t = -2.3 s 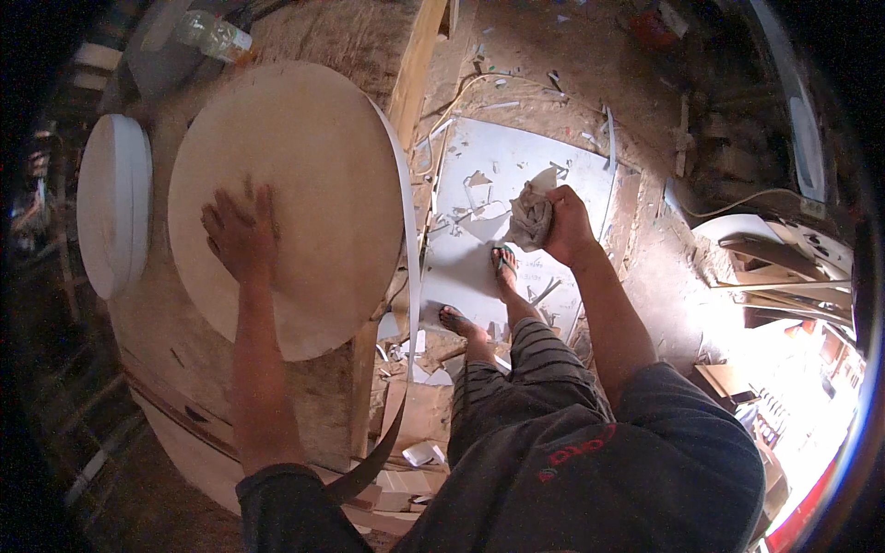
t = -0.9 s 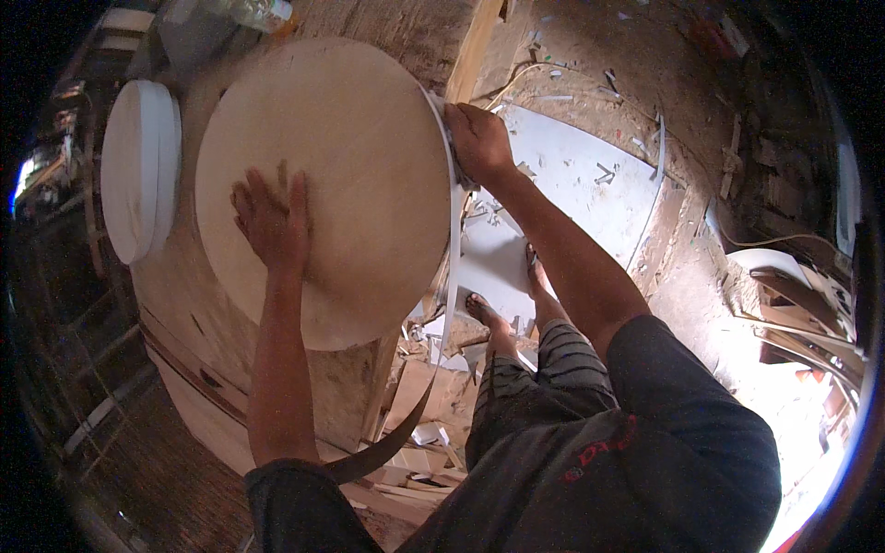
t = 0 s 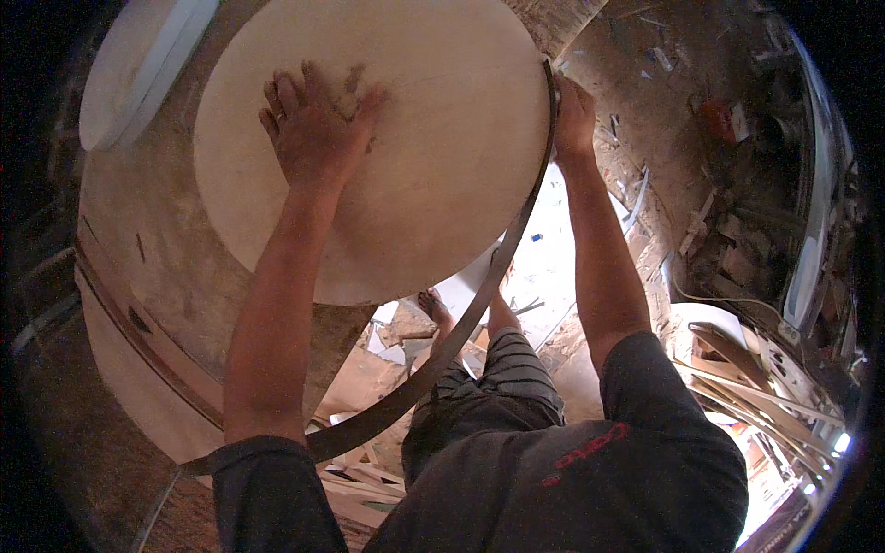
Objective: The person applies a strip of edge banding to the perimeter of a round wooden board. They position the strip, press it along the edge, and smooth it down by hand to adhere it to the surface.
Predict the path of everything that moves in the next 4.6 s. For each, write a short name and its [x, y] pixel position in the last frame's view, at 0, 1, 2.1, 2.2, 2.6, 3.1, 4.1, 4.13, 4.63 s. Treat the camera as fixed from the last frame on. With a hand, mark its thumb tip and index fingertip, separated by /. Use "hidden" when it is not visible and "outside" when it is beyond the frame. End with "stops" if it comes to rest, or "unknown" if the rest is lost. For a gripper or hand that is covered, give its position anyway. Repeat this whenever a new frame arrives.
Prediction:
round wooden board: [373, 138] [376, 138] [368, 132] [367, 130] [358, 126] [347, 127] [372, 144] [371, 140] [366, 148]
long edge banding strip: [487, 290] [491, 284] [470, 286] [472, 276] [467, 282] [461, 289] [446, 303] [449, 299] [450, 313]
crumpled grey cloth: [556, 122] [564, 128] [523, 185] [524, 123] [506, 177] [499, 178] [483, 247] [488, 242] [533, 211]
left hand: [377, 97]/[305, 64] [386, 95]/[323, 61] [361, 105]/[304, 68] [358, 104]/[311, 68] [347, 105]/[292, 69] [332, 109]/[285, 73] [371, 97]/[309, 59] [375, 94]/[312, 56] [374, 87]/[315, 59]
right hand: [553, 80]/[536, 82] [556, 74]/[544, 81] [538, 144]/[520, 156] [538, 99]/[522, 107] [529, 143]/[515, 161] [517, 145]/[501, 164] [519, 198]/[500, 208] [519, 201]/[499, 210] [553, 174]/[532, 171]

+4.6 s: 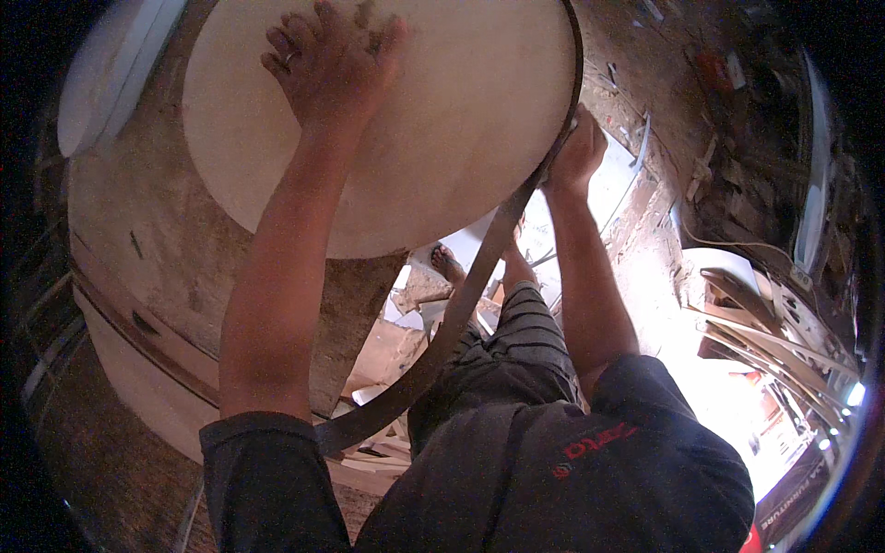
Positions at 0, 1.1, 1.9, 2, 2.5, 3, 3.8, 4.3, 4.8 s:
round wooden board: [380, 90] [376, 96] [354, 75] [357, 68] [356, 69] [366, 67] stops
long edge banding strip: [487, 257] [462, 255] [514, 211] stops
crumpled grey cloth: [559, 149] [534, 154] [491, 177] [491, 178] [524, 121] [569, 98] [643, 91] [616, 157] [572, 53]
left hand: [386, 26]/[316, 5] [382, 33]/[313, 4] [355, 51]/[291, 24] [361, 48]/[297, 22] [363, 59]/[294, 45] [388, 93]/[347, 34] [419, 94]/[369, 24] [374, 83]/[339, 9] [378, 83]/[347, 8]
right hand: [576, 110]/[554, 109] [569, 112]/[547, 125] [483, 173]/[494, 167] [480, 164]/[497, 160] [517, 94]/[524, 95] [581, 81]/[572, 80] [683, 111]/[651, 81] [617, 171]/[623, 148] [573, 49]/[569, 42]

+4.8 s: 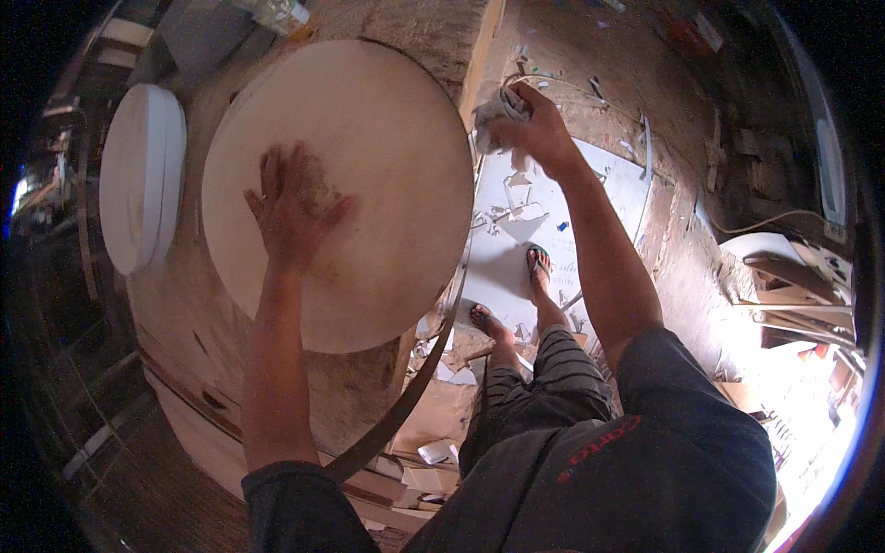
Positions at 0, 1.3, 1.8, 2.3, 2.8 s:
long edge banding strip: [459, 276] [440, 305] [447, 288] stops
crumpled grey cloth: [496, 118] [483, 261] [461, 117] [469, 205] [454, 265]
right hand: [492, 116]/[493, 105] [492, 233]/[479, 247] [456, 89]/[454, 94] [482, 175]/[473, 185] [473, 231]/[466, 239]

